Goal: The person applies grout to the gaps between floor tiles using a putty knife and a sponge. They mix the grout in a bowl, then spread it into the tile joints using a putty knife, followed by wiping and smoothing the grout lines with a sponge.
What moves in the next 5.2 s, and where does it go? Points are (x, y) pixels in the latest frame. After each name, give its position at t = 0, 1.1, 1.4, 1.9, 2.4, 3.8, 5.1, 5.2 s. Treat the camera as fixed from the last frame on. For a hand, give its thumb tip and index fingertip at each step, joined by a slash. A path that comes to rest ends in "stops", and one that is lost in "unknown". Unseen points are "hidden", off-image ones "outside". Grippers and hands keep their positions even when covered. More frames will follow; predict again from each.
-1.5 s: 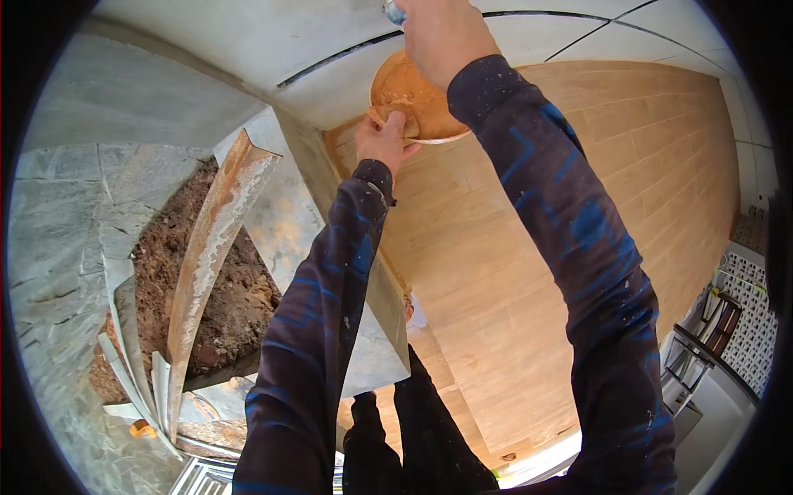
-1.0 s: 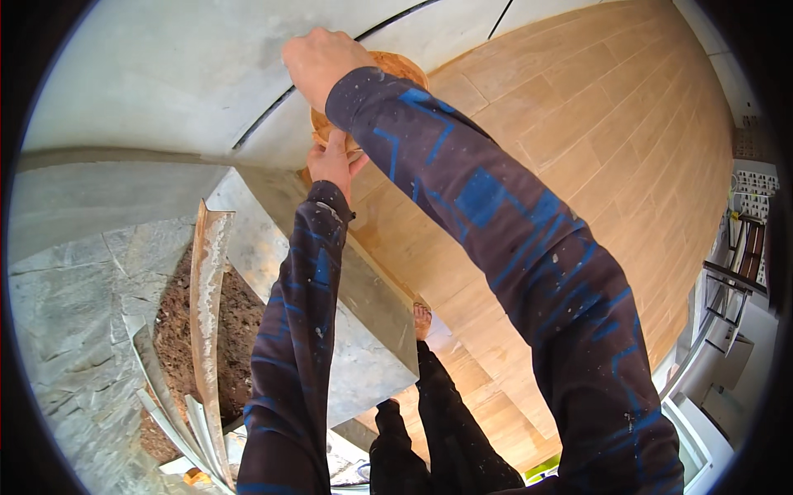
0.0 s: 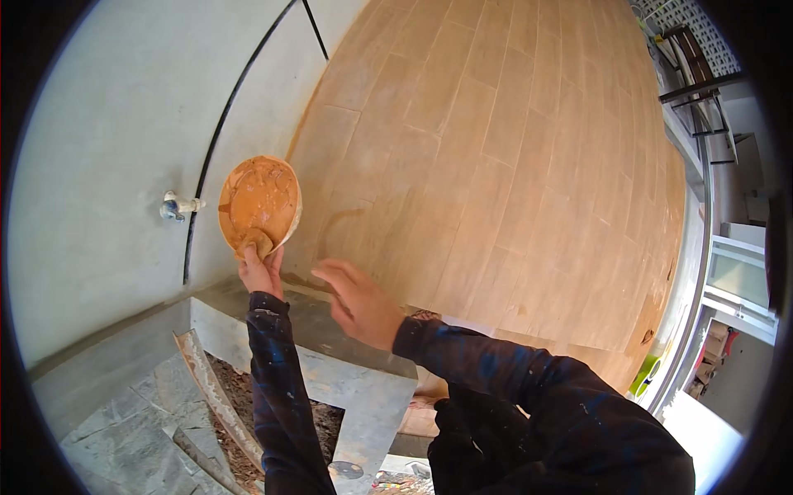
round bowl of orange grout: (260, 205) (531, 481) (597, 457) (650, 440) (670, 428) (678, 287) (658, 277) (658, 277)
small grout-stained sponge: (255, 241) outside (582, 470) (648, 443) (671, 425) (676, 285) (654, 277) (654, 276)
left hand: (248, 242)/(252, 235) outside/(506, 490) (591, 474)/(589, 457) (652, 444)/(651, 434) (675, 424)/(675, 415) (677, 286)/(675, 279) (655, 276)/(653, 270) (655, 277)/(653, 270)
right hand: (334, 300)/(319, 271) (488, 468)/(483, 462) (518, 474)/(519, 469) (546, 482)/(546, 478) (590, 472)/(589, 471) (679, 299)/(679, 296) (670, 285)/(670, 277) (670, 286)/(670, 278)

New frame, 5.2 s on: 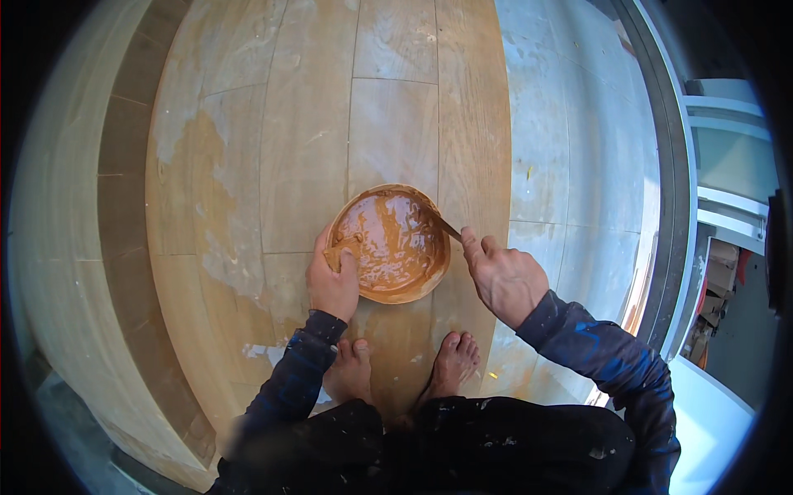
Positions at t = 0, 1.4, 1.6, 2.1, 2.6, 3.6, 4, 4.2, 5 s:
round bowl of orange grout: (389, 244) (398, 249) (401, 252) (398, 252) (401, 252) (407, 251) (415, 252) (402, 259) (404, 258)
small grout-stained sponge: (342, 252) (354, 263) (358, 264) (360, 264) (358, 263) (360, 262) (382, 259) (369, 261) (365, 265)
metal putty knife with green handle: (449, 229) (416, 235) (422, 255) (421, 221) (428, 259) (463, 248) (439, 295) (427, 268) (412, 270)
left hand: (343, 253)/(331, 226) (357, 262)/(341, 234) (358, 263)/(343, 235) (361, 262)/(345, 232) (359, 260)/(342, 234) (359, 260)/(344, 234) (377, 256)/(354, 232) (372, 264)/(343, 248) (356, 263)/(356, 253)
right hand: (480, 268)/(470, 229) (437, 274)/(431, 245) (441, 297)/(435, 263) (445, 260)/(440, 232) (444, 299)/(442, 269) (493, 276)/(494, 266) (463, 328)/(465, 314) (459, 316)/(448, 277) (436, 315)/(428, 283)

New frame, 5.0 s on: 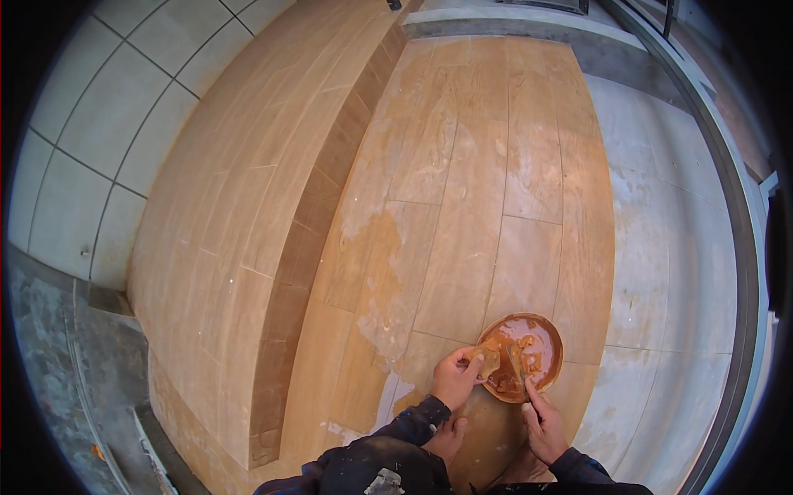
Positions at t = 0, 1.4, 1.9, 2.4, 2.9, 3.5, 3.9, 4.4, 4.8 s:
small grout-stained sponge: (484, 360) (483, 376) (471, 376) (476, 377) (481, 384) (503, 384) (477, 367) (472, 359) (459, 355)
metal putty knife with green handle: (519, 371) (503, 364) (491, 368) (501, 367) (502, 377) (510, 371) (515, 387) (526, 411) (532, 379)
left hand: (478, 357)/(479, 350) (477, 370)/(481, 361) (468, 369)/(474, 360) (464, 380)/(476, 367) (466, 385)/(481, 378) (483, 387)/(498, 376) (468, 376)/(464, 362) (472, 365)/(466, 353) (464, 359)/(455, 354)
right hand: (528, 408)/(528, 381) (513, 401)/(526, 372) (514, 402)/(527, 370) (532, 395)/(537, 364) (526, 403)/(528, 381) (526, 398)/(531, 374) (542, 410)/(536, 378) (561, 429)/(542, 407) (560, 398)/(552, 378)

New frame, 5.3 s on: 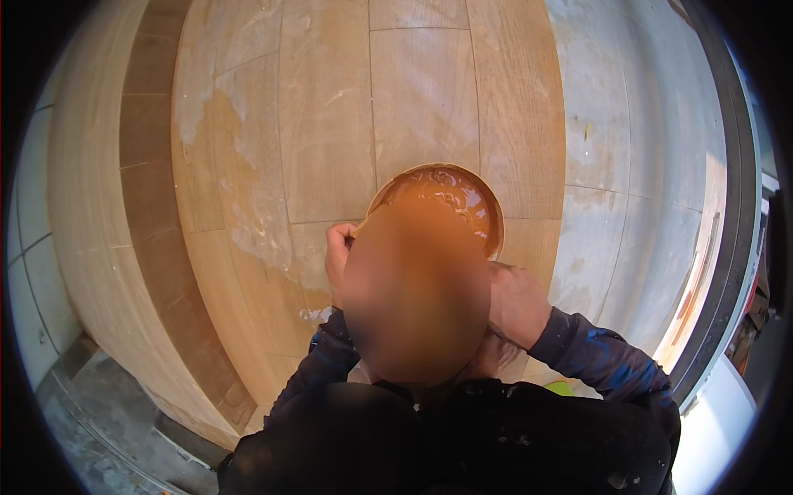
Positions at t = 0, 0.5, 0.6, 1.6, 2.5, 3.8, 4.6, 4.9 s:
small grout-stained sponge: (375, 233) (387, 229) (404, 228) (405, 229) hidden hidden hidden hidden
metal putty knife with green handle: (467, 253) (461, 257) (462, 228) (468, 248) (501, 276) stops
left hand: (379, 235)/(360, 229) (374, 233)/(356, 229) (381, 231)/(361, 226) (401, 226)/(364, 198) (78, 430)/(99, 448) unknown
right hand: (478, 283)/(474, 269) (484, 292)/(476, 257) (482, 280)/(474, 243) (487, 284)/(477, 257) unknown

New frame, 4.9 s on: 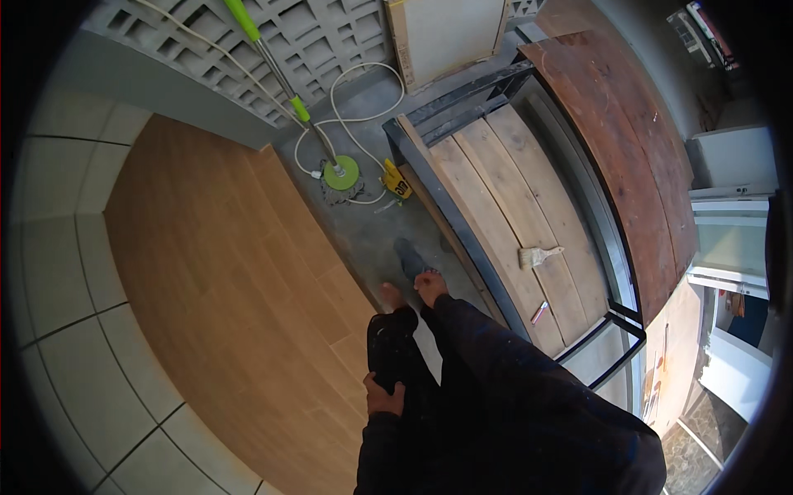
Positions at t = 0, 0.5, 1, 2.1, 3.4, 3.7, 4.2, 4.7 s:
yellow and teal grout bag: (395, 181) (367, 187) (383, 269) outside (576, 448) (571, 444) stops
left hand: (396, 388)/(362, 378) (356, 341)/(323, 322) (314, 304)/(311, 278) outside (573, 443)/(570, 439) (571, 437)/(566, 432) (577, 430)/(571, 426) (575, 433)/(572, 429)
right hand: (401, 288)/(406, 281) (381, 198)/(385, 197) (379, 292)/(382, 288) outside (571, 450)/(566, 447) stops

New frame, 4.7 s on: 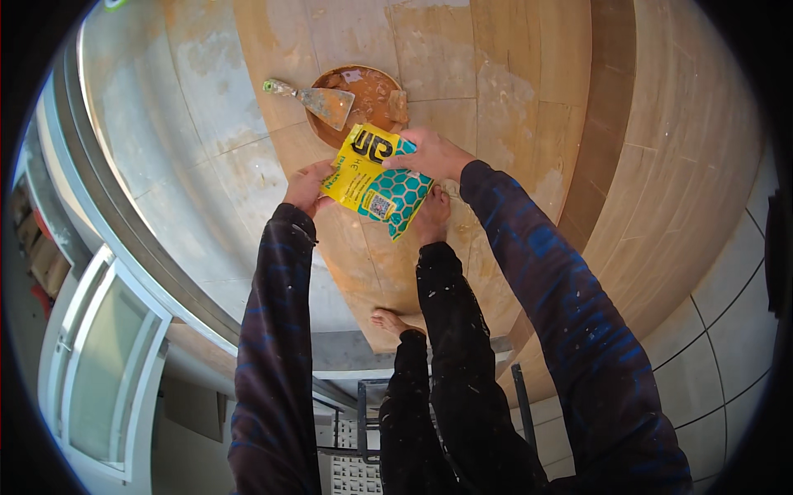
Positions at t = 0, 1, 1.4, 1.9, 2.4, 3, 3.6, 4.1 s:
yellow and teal grout bag: (378, 178) (359, 171) (344, 168) (339, 161) (351, 172) (343, 163) (325, 165) (344, 171)
left hand: (331, 165)/(338, 164) (341, 136)/(340, 149) (326, 126)/(338, 137) (321, 124)/(334, 132) (340, 140)/(343, 148) (327, 132)/(338, 140) (314, 135)/(324, 141) (348, 141)/(354, 145)
right hand: (384, 167)/(391, 159) (353, 157)/(367, 158) (338, 147)/(365, 145) (338, 136)/(361, 133) (356, 152)/(372, 148) (342, 140)/(361, 135) (325, 143)/(342, 139) (360, 139)/(370, 144)

